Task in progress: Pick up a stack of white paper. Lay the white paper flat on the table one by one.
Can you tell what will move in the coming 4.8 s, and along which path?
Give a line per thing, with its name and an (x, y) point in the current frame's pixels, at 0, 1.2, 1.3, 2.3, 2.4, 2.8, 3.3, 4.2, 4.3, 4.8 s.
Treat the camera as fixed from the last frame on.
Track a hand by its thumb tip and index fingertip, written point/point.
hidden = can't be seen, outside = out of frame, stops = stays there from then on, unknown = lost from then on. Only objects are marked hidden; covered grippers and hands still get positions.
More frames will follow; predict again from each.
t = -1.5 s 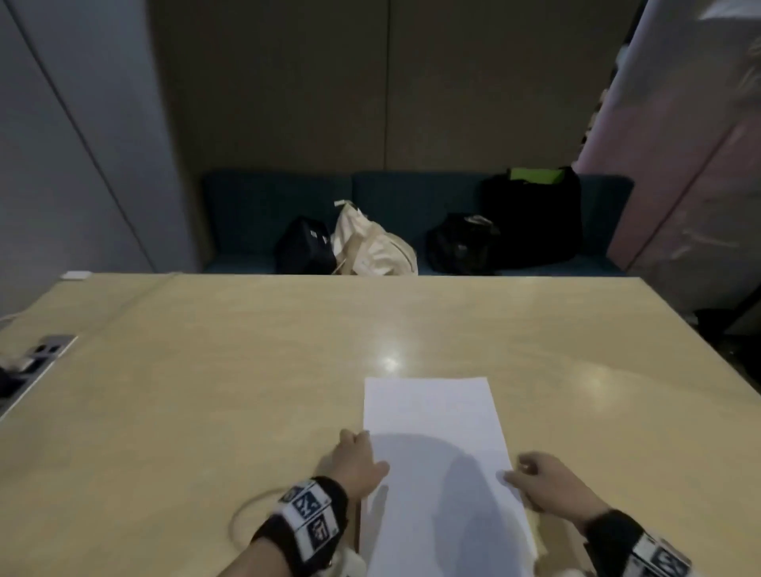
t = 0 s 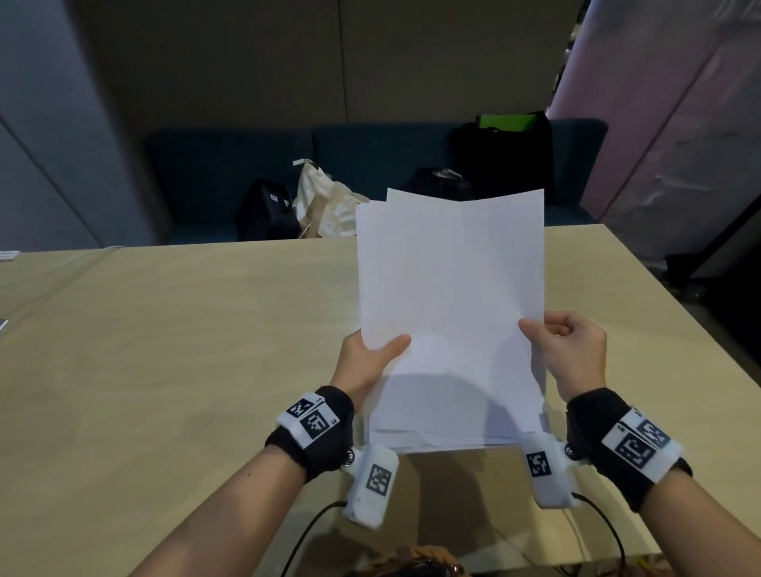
stack of white paper: (449, 327) (438, 319) (442, 317) (463, 311) (462, 311) (465, 314) (463, 315) (468, 302) (472, 293) (470, 295)
white paper sheet: (461, 312) (560, 331) (567, 318) (590, 271) (590, 271) (597, 271) stops
left hand: (407, 336)/(404, 326) (403, 326)/(396, 324) (407, 324)/(400, 322) (429, 311)/(427, 304) (429, 310)/(427, 304) (432, 314)/(429, 309) (430, 315)/(425, 310) (435, 299)/(426, 298) stops
right hand: (521, 318)/(534, 317) (551, 379)/(548, 357) (559, 365)/(555, 340) (589, 308)/(590, 303) (590, 309)/(590, 301) (595, 310)/(597, 298) (594, 310)/(598, 299) (571, 295)/(571, 299) (548, 291)/(544, 297) (517, 300)/(552, 298)

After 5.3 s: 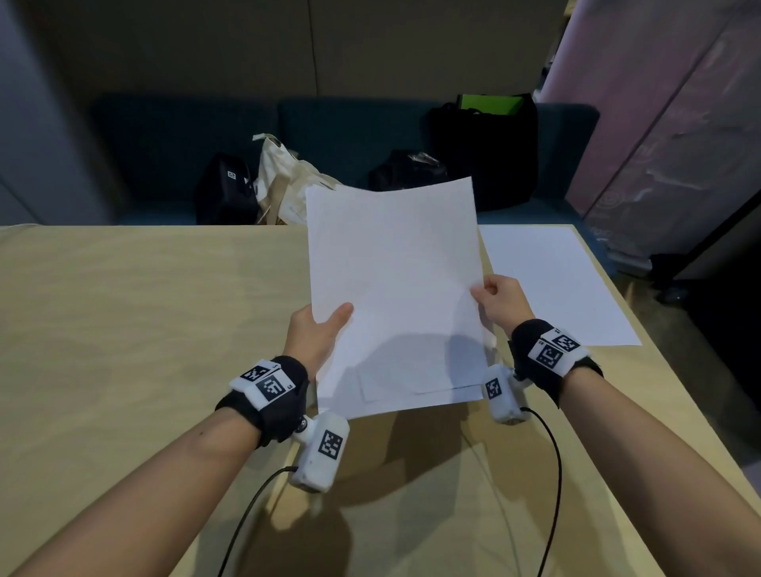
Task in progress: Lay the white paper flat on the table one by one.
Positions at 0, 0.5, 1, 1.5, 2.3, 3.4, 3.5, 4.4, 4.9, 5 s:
stack of white paper: (395, 307) (301, 316) (297, 321) (298, 322) (308, 325) (294, 303) (286, 302) (178, 295) (138, 299) (143, 301)
white paper sheet: (404, 289) (438, 301) (432, 290) (436, 281) (439, 282) stops
white paper sheet: hidden hidden hidden hidden hidden hidden hidden (325, 275) (316, 290) (314, 289)
left hand: (348, 304)/(344, 299) (262, 327)/(256, 323) (256, 335)/(253, 331) (257, 334)/(255, 331) (267, 336)/(264, 333) (252, 318)/(253, 314) (241, 315)/(242, 311) (124, 308)/(132, 308) (81, 317)/(92, 316) (88, 317)/(100, 317)
right hand: (475, 287)/(478, 298) (497, 294)/(494, 292) (425, 339)/(420, 317) (425, 330)/(428, 307) (427, 331)/(430, 308) (370, 308)/(382, 318) (368, 306)/(383, 318) (374, 286)/(379, 274) (347, 305)/(350, 301) (345, 303)/(351, 294)

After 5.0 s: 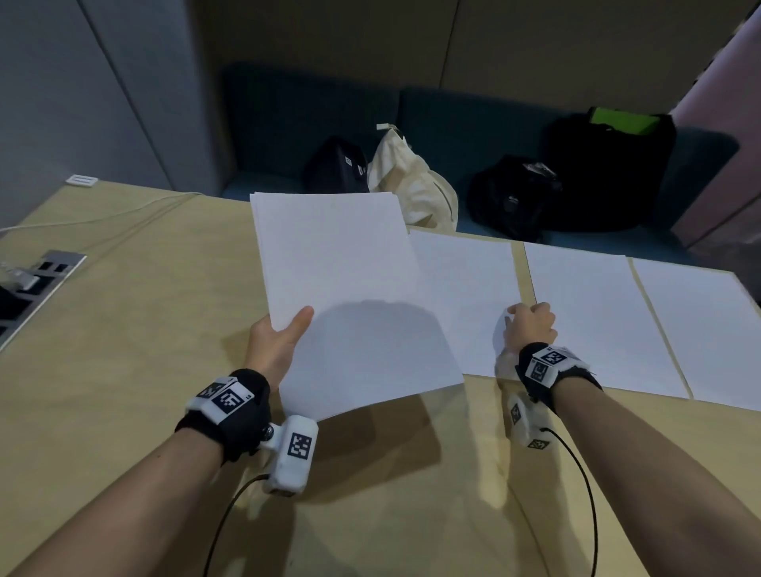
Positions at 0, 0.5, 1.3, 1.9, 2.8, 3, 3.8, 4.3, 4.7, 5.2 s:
stack of white paper: (350, 297) (367, 312) (366, 319) (343, 312) (314, 309) (293, 309) (214, 298) (234, 310) (244, 316) (243, 316)
white paper sheet: hidden hidden hidden hidden (339, 299) (357, 270) (367, 276) (359, 275) (367, 275) (369, 274)
left hand: (308, 307)/(305, 305) (324, 319)/(320, 317) (322, 325)/(319, 325) (309, 319)/(306, 315) (269, 316)/(270, 314) (248, 315)/(248, 312) (167, 325)/(171, 324) (186, 332)/(189, 332) (193, 337)/(196, 336) (192, 339)/(196, 338)
right hand: (513, 323)/(513, 314) (459, 342)/(463, 317) (462, 338)/(470, 317) (408, 326)/(424, 324) (401, 306)/(400, 322) (414, 291)/(408, 305) (400, 290)/(410, 285) (350, 321)/(343, 315) (348, 325)/(344, 312) (352, 325)/(351, 307)

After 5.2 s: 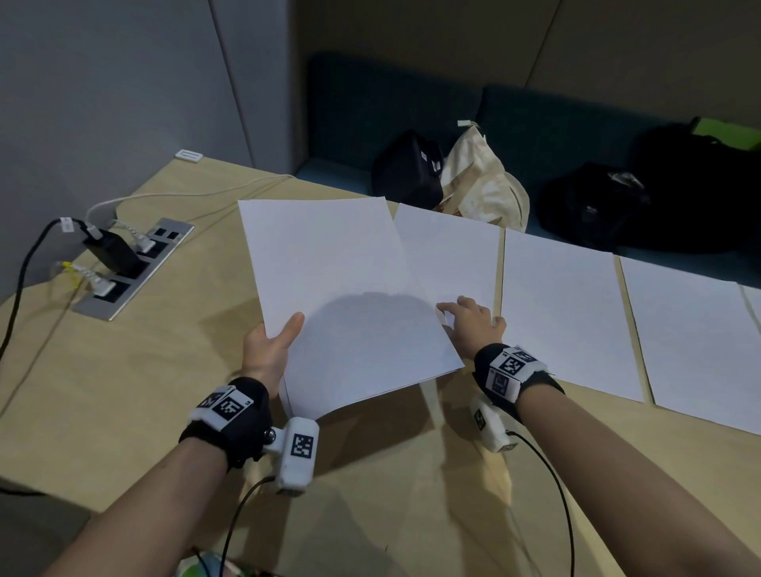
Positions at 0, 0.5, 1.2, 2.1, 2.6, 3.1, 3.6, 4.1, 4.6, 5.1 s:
stack of white paper: (345, 300) (345, 300) (324, 287) (227, 296) (224, 304) (230, 306) (236, 307) (285, 313) (363, 318) (418, 329)
white paper sheet: hidden hidden (351, 269) (333, 242) (327, 235) (328, 232) (329, 231) (306, 248) stops
left hand: (300, 316)/(298, 315) (299, 315)/(297, 316) (277, 299)/(276, 304) (188, 319)/(188, 322) (188, 324)/(187, 324) (191, 327)/(192, 327) (195, 327)/(199, 326) (230, 318)/(242, 321) (294, 329)/(287, 350) (229, 378)/(228, 398)
right hand: (443, 321)/(439, 303) (446, 299)/(440, 303) (420, 275)/(426, 291) (382, 265)/(386, 252) (359, 268)/(362, 268) (333, 291)/(337, 273) (337, 281)/(338, 263) (346, 305)/(370, 304) (431, 328)/(441, 347) (475, 351)/(466, 341)

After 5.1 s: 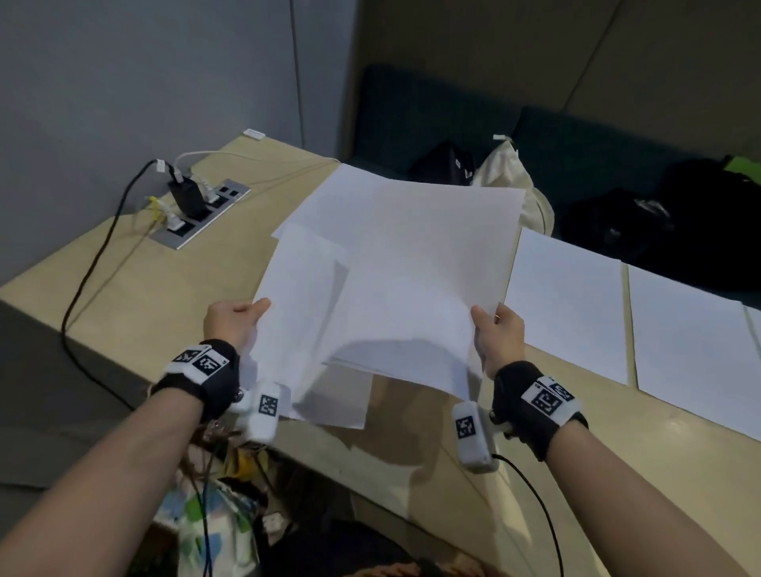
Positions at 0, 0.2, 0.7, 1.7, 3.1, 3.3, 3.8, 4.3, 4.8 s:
stack of white paper: (428, 285) (424, 296) (416, 314) (427, 319) (428, 340) (447, 355) (518, 376) (558, 397) (566, 408)
white paper sheet: (303, 327) (279, 331) (273, 336) (255, 333) (247, 327) stops
white paper sheet: hidden hidden hidden hidden hidden hidden (420, 418) (412, 421) (403, 420)
left hand: (267, 301)/(264, 317) (229, 312)/(221, 327) (311, 348)/(294, 311) (287, 353)/(273, 303) (368, 324)/(368, 316) (395, 330)/(389, 327) (401, 353)/(373, 362) (373, 369)/(353, 345) (450, 432)/(428, 372)
right hand: (475, 307)/(469, 302) (471, 318)/(468, 311) (464, 336)/(461, 331) (477, 345)/(470, 345) (483, 369)/(477, 368) (504, 383)/(496, 377) (569, 412)/(566, 403) (620, 437)/(616, 428) (627, 447)/(626, 436)

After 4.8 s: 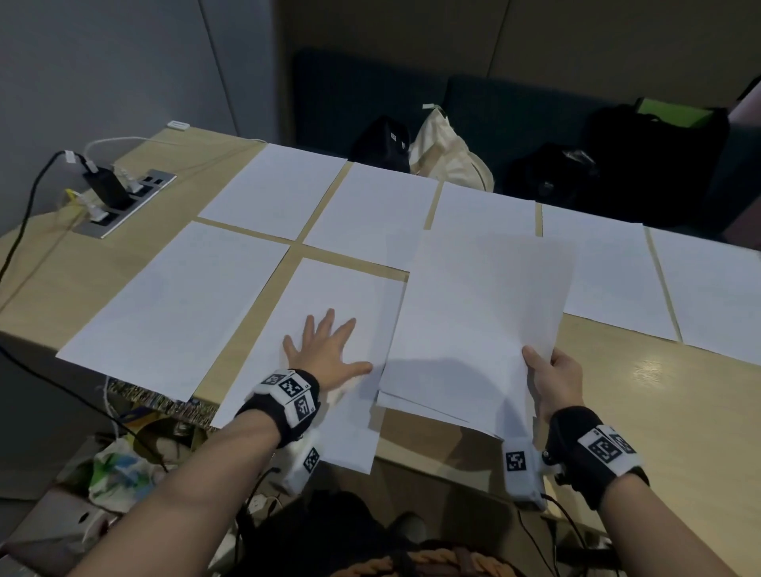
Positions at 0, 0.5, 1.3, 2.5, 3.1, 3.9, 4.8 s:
stack of white paper: (478, 330) (490, 333) (487, 341) (524, 368) (573, 385) (642, 412) (633, 412)
white paper sheet: hidden hidden hidden (480, 398) (463, 395) (468, 381) (463, 381)
left hand: (372, 363)/(352, 317) (363, 352)/(346, 307) (365, 346)/(347, 304) (441, 341)/(435, 329) (437, 360)/(422, 330) (478, 417)/(479, 351) (477, 410)/(475, 347)
right hand: (527, 351)/(531, 345) (539, 355)/(542, 351) (538, 362)/(540, 357) (585, 395)/(582, 387) (635, 417)/(635, 409) (713, 448)/(710, 444) (697, 447)/(695, 441)

